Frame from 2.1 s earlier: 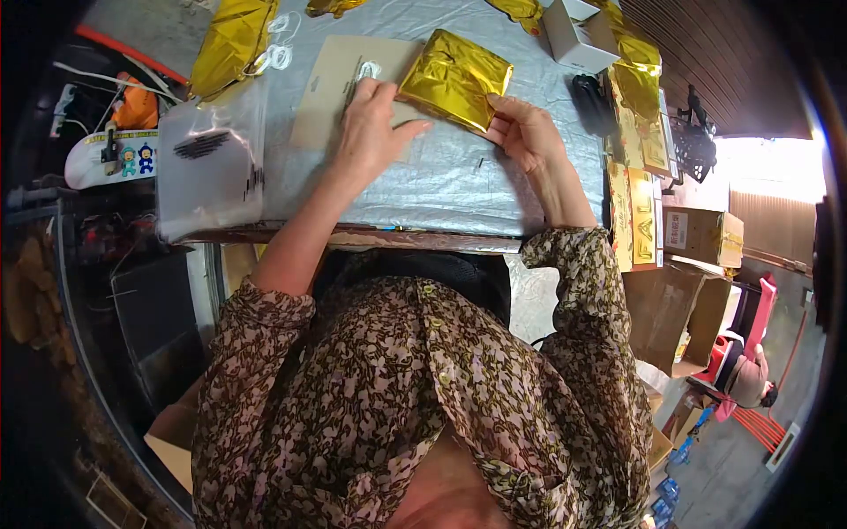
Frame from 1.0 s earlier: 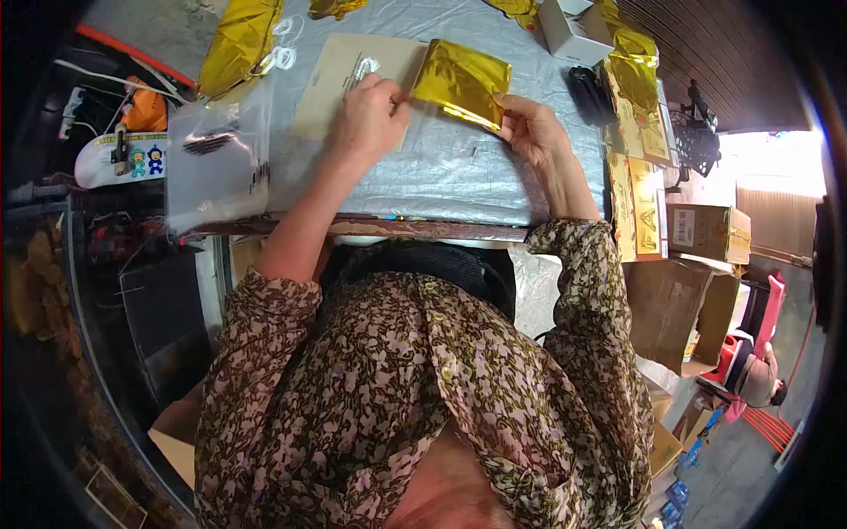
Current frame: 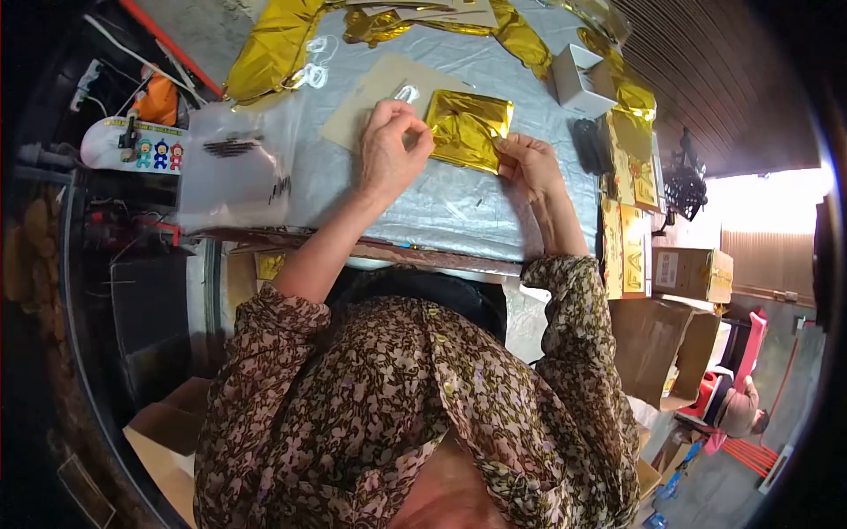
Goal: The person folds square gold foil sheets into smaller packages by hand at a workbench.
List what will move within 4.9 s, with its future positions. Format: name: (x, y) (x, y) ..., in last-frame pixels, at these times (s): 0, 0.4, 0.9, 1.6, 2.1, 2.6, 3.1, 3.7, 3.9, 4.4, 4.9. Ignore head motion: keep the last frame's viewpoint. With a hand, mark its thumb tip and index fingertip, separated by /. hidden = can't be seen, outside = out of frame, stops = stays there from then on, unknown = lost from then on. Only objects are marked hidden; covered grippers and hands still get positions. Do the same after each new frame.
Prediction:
folded gold foil sheet: (468, 130) (448, 122) (436, 125) (413, 121) (389, 117) (378, 116) (396, 111) (398, 114) (402, 114) (400, 118) (396, 121)
clear plastic bag with cardboard insert and white cord: (394, 112) (385, 124) (396, 127) (391, 122) (383, 125) (382, 124) (385, 126) (390, 129) stops
left hand: (424, 132)/(419, 129) (424, 135)/(421, 128) (380, 160)/(345, 94) (386, 165)/(347, 99) (370, 146)/(337, 83) (367, 146)/(339, 84) (330, 109)/(322, 100) (342, 111)/(343, 106) (349, 112)/(344, 109) (339, 108)/(349, 114) (339, 108)/(351, 113)
right hand: (495, 138)/(495, 144) (472, 130)/(473, 138) (468, 130)/(466, 136) (444, 125)/(435, 120) (419, 119)/(411, 115) (407, 119)/(408, 121) (429, 114)/(422, 110) (435, 121)/(429, 112) (438, 123)/(431, 115) (436, 127)/(424, 119) (432, 129)/(425, 118)

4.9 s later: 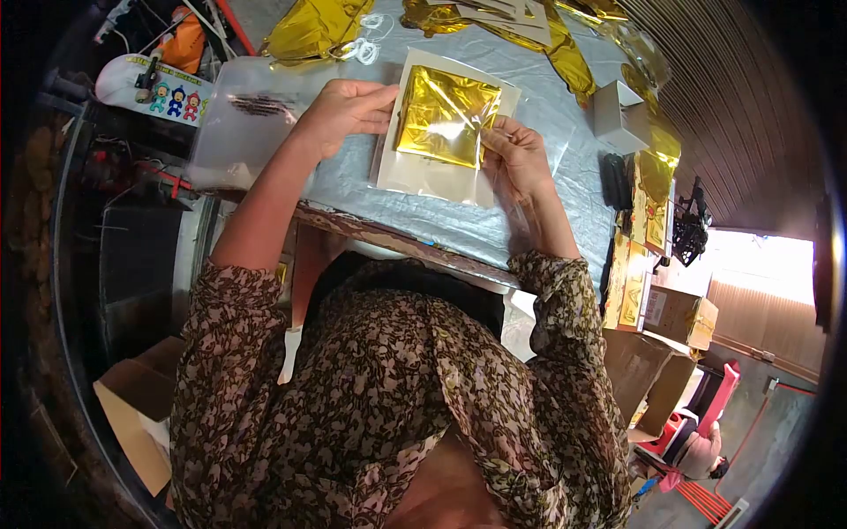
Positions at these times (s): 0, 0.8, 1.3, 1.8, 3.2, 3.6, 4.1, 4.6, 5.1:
folded gold foil sheet: (447, 116) (429, 121) stops
left hand: (393, 89)/(401, 98) (398, 105)/(403, 103) (399, 120)/(386, 94) (441, 151)/(449, 104) (409, 186)/(419, 90) (403, 185)/(422, 89) (407, 181)/(422, 97) unknown
right hand: (481, 133)/(476, 121) (465, 136)/(460, 132) (459, 134)/(463, 139) (471, 117)/(472, 128) (466, 173)/(461, 94) (461, 127)/(456, 89) (456, 123)/(456, 87) (462, 170)/(453, 106) (462, 153)/(457, 101)

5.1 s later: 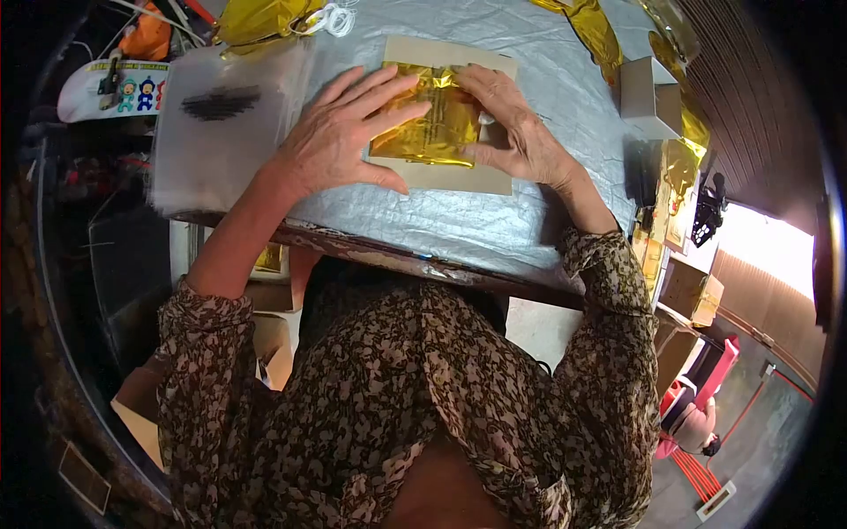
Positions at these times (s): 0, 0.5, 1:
left hand: (397, 187)/(425, 101) (400, 185)/(428, 110) (400, 186)/(417, 85)
right hand: (466, 145)/(458, 80) (481, 102)/(482, 69) (468, 110)/(469, 111)

